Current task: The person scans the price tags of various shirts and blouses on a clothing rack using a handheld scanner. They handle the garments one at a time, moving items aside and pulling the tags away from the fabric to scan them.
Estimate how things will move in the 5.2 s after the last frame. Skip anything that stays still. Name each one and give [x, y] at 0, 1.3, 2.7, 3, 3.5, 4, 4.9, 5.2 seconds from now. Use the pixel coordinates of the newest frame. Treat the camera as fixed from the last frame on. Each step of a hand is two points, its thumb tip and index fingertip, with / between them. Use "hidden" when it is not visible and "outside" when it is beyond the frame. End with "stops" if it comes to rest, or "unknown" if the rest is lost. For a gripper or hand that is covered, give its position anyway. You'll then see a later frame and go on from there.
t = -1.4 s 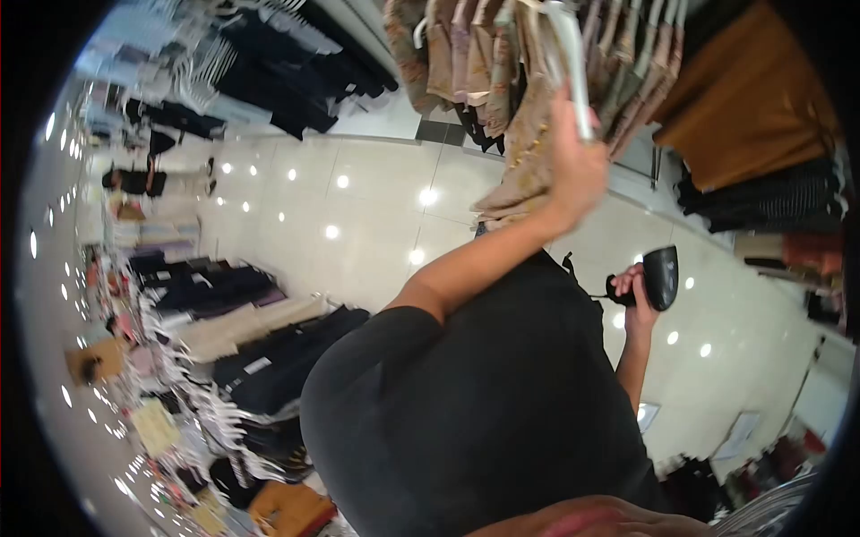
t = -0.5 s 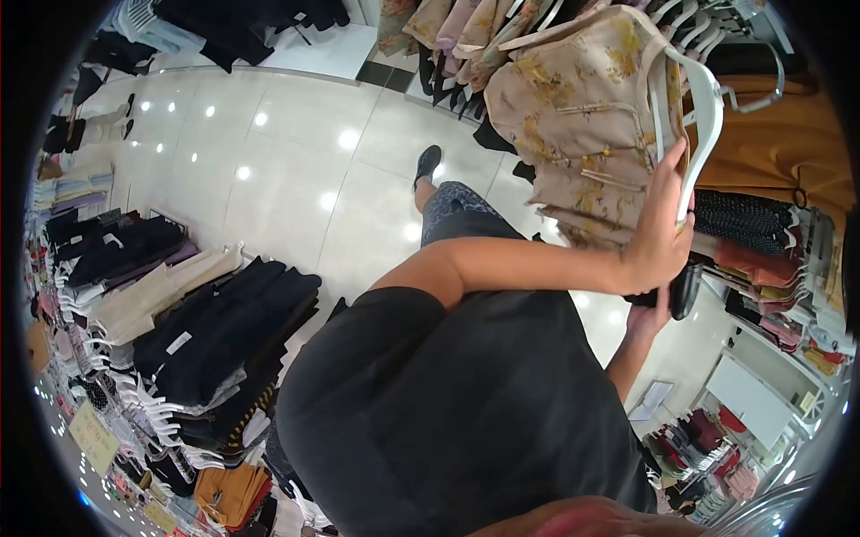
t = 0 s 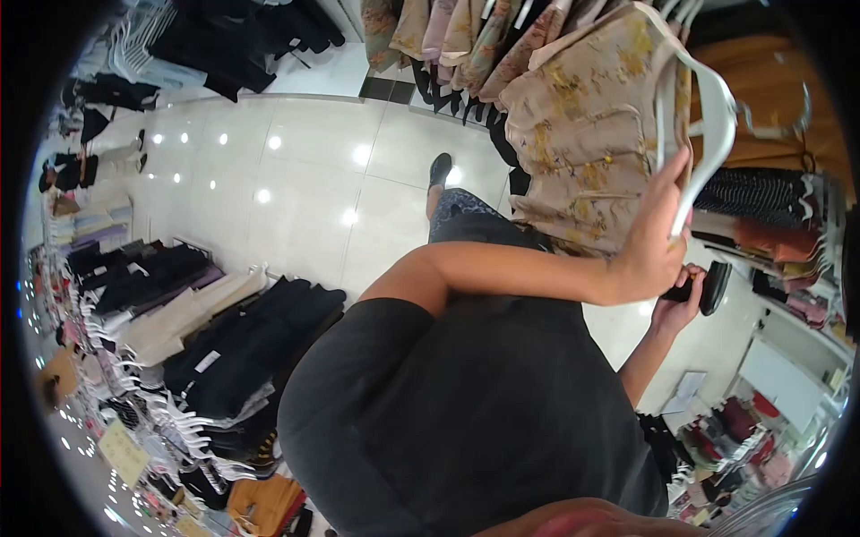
black handheld barcode scanner: [712, 289] [648, 240] [611, 43] [608, 43] [613, 39] [623, 89] [668, 165] [661, 177]
beige floral top on hanger: [598, 134] [443, 81] [537, 38] outside outside outside outside outside
mauve floral top on hanger: hidden [593, 67] outside outside outside outside [606, 0] outside
left hand: [678, 222]/[686, 204] [395, 145]/[380, 103] [547, 69]/[562, 29] [562, 22]/outside outside outside [607, 49]/[610, 20] [596, 67]/[598, 49]
right hand: [703, 274]/[693, 269] [628, 235]/[623, 219] [588, 38]/[596, 33] [585, 39]/[591, 36] [596, 34]/[600, 28] [613, 91]/[612, 81] [655, 165]/[655, 156] [647, 177]/[650, 160]

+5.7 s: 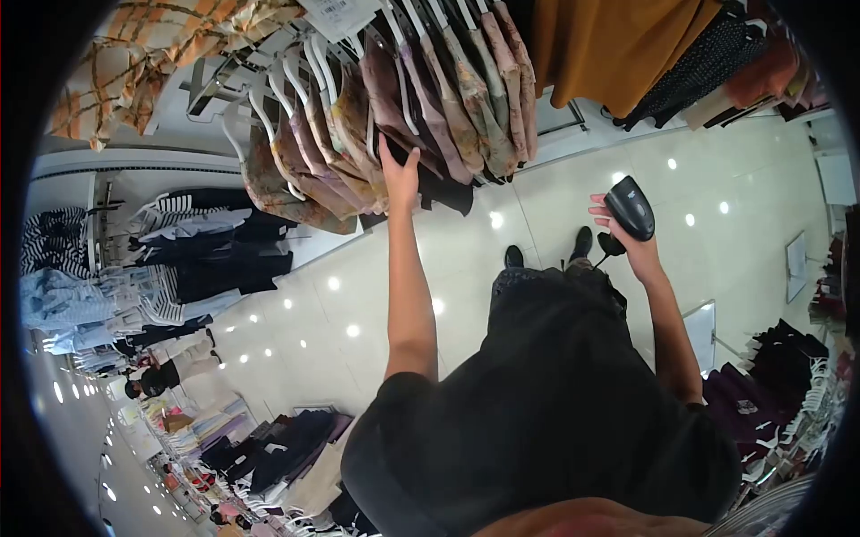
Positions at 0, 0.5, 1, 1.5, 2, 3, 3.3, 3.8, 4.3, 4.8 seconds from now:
black handheld barcode scanner: [629, 211] [725, 223] [767, 234] [789, 188] [807, 148] hidden [801, 86] [795, 80] [791, 72] hidden
orange top on hanger: hidden hidden [755, 63] [755, 63] [755, 63] [755, 63] [755, 63] [754, 52] [772, 47] hidden
left hand: [416, 148]/[384, 132] [523, 191]/[524, 187] [728, 157]/[726, 152] [735, 100]/[733, 98] [788, 83]/[786, 80] [791, 90]/[788, 78] [769, 66]/[764, 56] [763, 54]/[760, 54] [770, 54]/[769, 56] [788, 106]/[785, 106]
right hand: [609, 222]/[604, 198] [713, 228]/[711, 210] [760, 236]/[758, 232] [783, 185]/[781, 183] [802, 143]/[799, 141] unknown

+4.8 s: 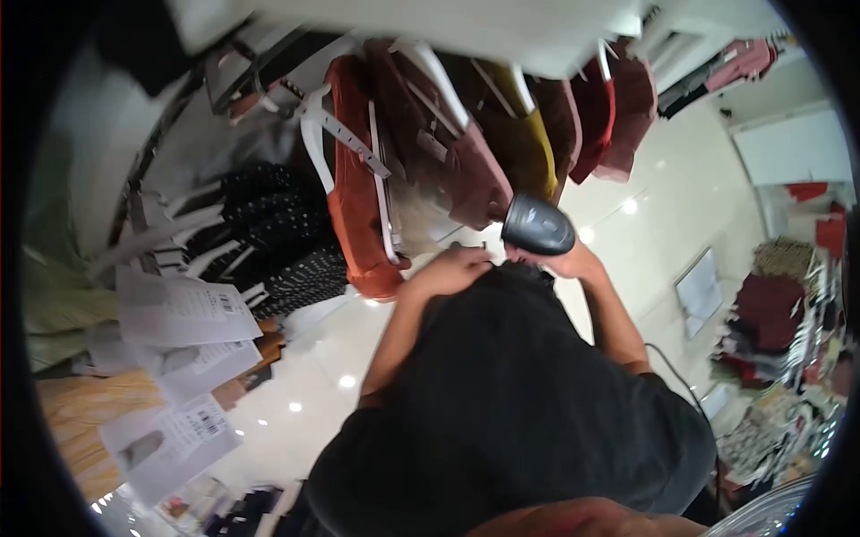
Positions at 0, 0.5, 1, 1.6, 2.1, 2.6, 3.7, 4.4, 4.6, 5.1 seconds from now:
black handheld barcode scanner: [537, 227] [575, 186] [557, 194] [512, 197] [499, 225] [614, 238] [621, 195] [551, 166] [565, 178] [658, 158]
dusty pink top on hanger: [457, 161] [449, 171] [418, 172] [420, 217] stops
mustard yellow top on hanger: [524, 141] [546, 133] [503, 127] [508, 142] [508, 161] [490, 144] [473, 174] [465, 183] [457, 237] [485, 169]
dusty pink top on hanger: [562, 128] [562, 128] [562, 128] [562, 128] [562, 128] [562, 128] [552, 132] [550, 127] [542, 134] [542, 134]
left hand: [486, 268]/[492, 259] [532, 210]/[527, 182] [498, 148]/[466, 125] [450, 163]/[452, 171] [456, 208]/[449, 208] [527, 186]/[525, 172] [513, 128]/[511, 131] [503, 163]/[491, 156] [517, 225]/[501, 219] [604, 151]/[606, 147]
right hand: [517, 256]/[512, 228] [556, 207]/[557, 170] [537, 210]/[541, 178] [499, 217]/[505, 189] [504, 245]/[504, 231] [601, 261]/[603, 241] [604, 221]/[602, 209] [548, 189]/[546, 185] [565, 199]/[560, 190] [651, 183]/[647, 171]

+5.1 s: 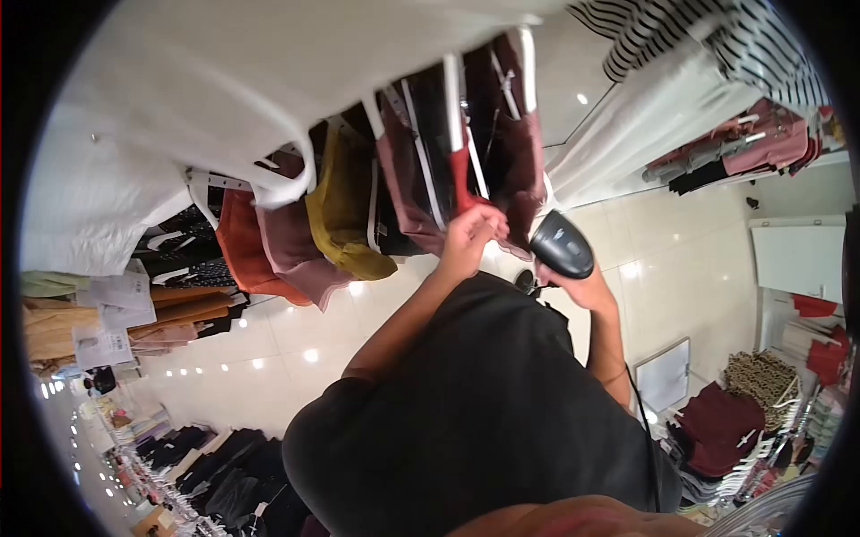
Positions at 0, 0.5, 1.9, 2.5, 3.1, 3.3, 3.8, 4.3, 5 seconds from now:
black handheld barcode scanner: [562, 246] [633, 289] [499, 206] [747, 256] [724, 313] [733, 272] [734, 177] [747, 194] [766, 208]
red top on hanger: [465, 181] [437, 147] [430, 183] [449, 187] [449, 187] [449, 187] [449, 187] hidden hidden
dusty pink top on hanger: [521, 168] [509, 183] [519, 157] [520, 160] [520, 160] [520, 160] [520, 160] hidden hidden
left hand: [497, 224]/[504, 219] [480, 138]/[469, 118] [485, 207]/[483, 189] [559, 274]/[561, 270] [663, 171]/[657, 159] [685, 143]/[670, 121] [666, 174]/[664, 165] [725, 162]/[723, 162] [741, 156]/[740, 150]
right hand: [539, 273]/[542, 258] [614, 308]/[618, 302] [487, 231]/[488, 229] [736, 281]/[718, 264] [714, 322]/[713, 322] [727, 288]/[727, 279] [735, 192]/[728, 191] [742, 198]/[740, 198] [764, 211]/[762, 212]

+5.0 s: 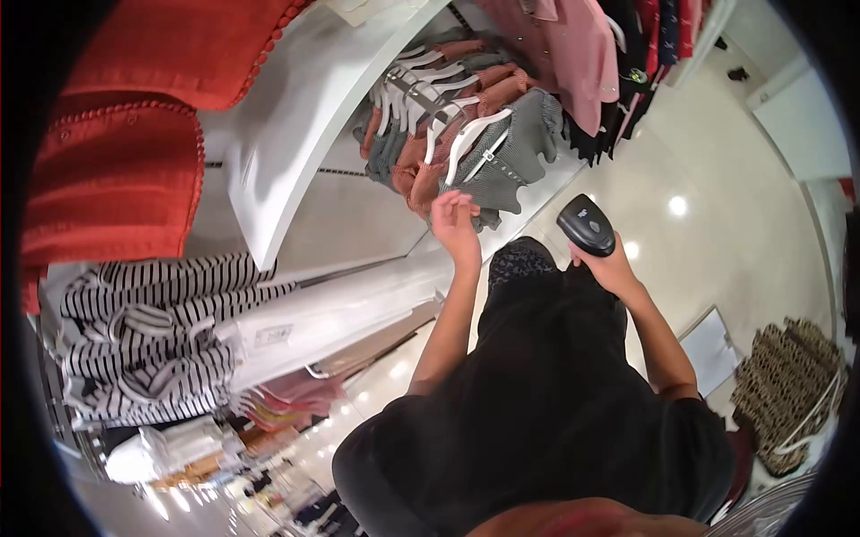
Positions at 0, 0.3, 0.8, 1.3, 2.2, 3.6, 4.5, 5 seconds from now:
black handheld barcode scanner: [586, 227] [593, 203] [576, 173] [592, 179] [629, 205] [595, 184] [557, 154] [657, 182]
gray ruffled blouse on hanger: [508, 158] [508, 158] [510, 159] [510, 158] [523, 170] [510, 154] [492, 175] [492, 175]
left hand: [464, 200]/[457, 192] [457, 197]/[446, 188] [451, 178]/[428, 171] [452, 179]/[447, 176] [463, 191]/[454, 189] [464, 188]/[457, 181] [418, 189]/[417, 188] [532, 140]/[529, 129]
right hand: [569, 246]/[573, 244] [581, 227]/[587, 226] [563, 196]/[566, 199] [579, 203]/[580, 202] [613, 227]/[615, 227] [579, 202]/[581, 205] [544, 177]/[548, 177] [636, 199]/[637, 193]

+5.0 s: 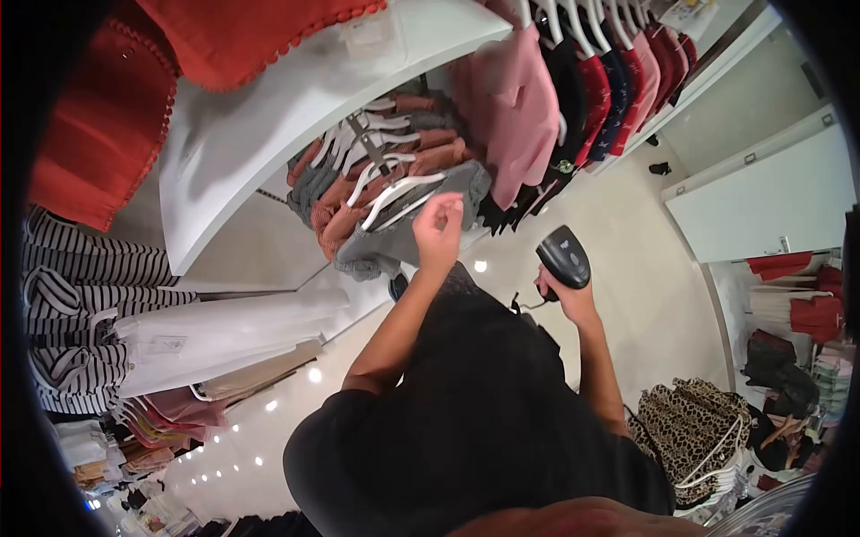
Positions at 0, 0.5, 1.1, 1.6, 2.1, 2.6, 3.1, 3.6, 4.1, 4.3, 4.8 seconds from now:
black handheld barcode scanner: [563, 259] [604, 243] [533, 113] [545, 136] [590, 189] [597, 251] [622, 168] [544, 315] [486, 256] [480, 213] [475, 181]
pink polo shirt on hanger: [513, 114] [514, 114] [528, 123] [531, 100] [514, 116] stops
left hand: [458, 206]/[459, 196] [480, 109]/[478, 96] [489, 111]/[481, 111] [494, 122]/[498, 119] [539, 234]/[537, 225] [545, 296]/[542, 286] [459, 375]/[461, 366] [438, 377]/[438, 369] [405, 317]/[406, 309] [398, 272]/[400, 267] [434, 304]/[425, 296]
right hand: [541, 272]/[542, 267] [581, 246]/[579, 244] [514, 129]/[517, 123] [540, 158]/[541, 148] [591, 210]/[589, 204] [596, 270]/[599, 269] [609, 189]/[611, 191] [539, 337]/[542, 332] [482, 279]/[483, 277] [472, 238]/[469, 222] [464, 201]/[466, 194]

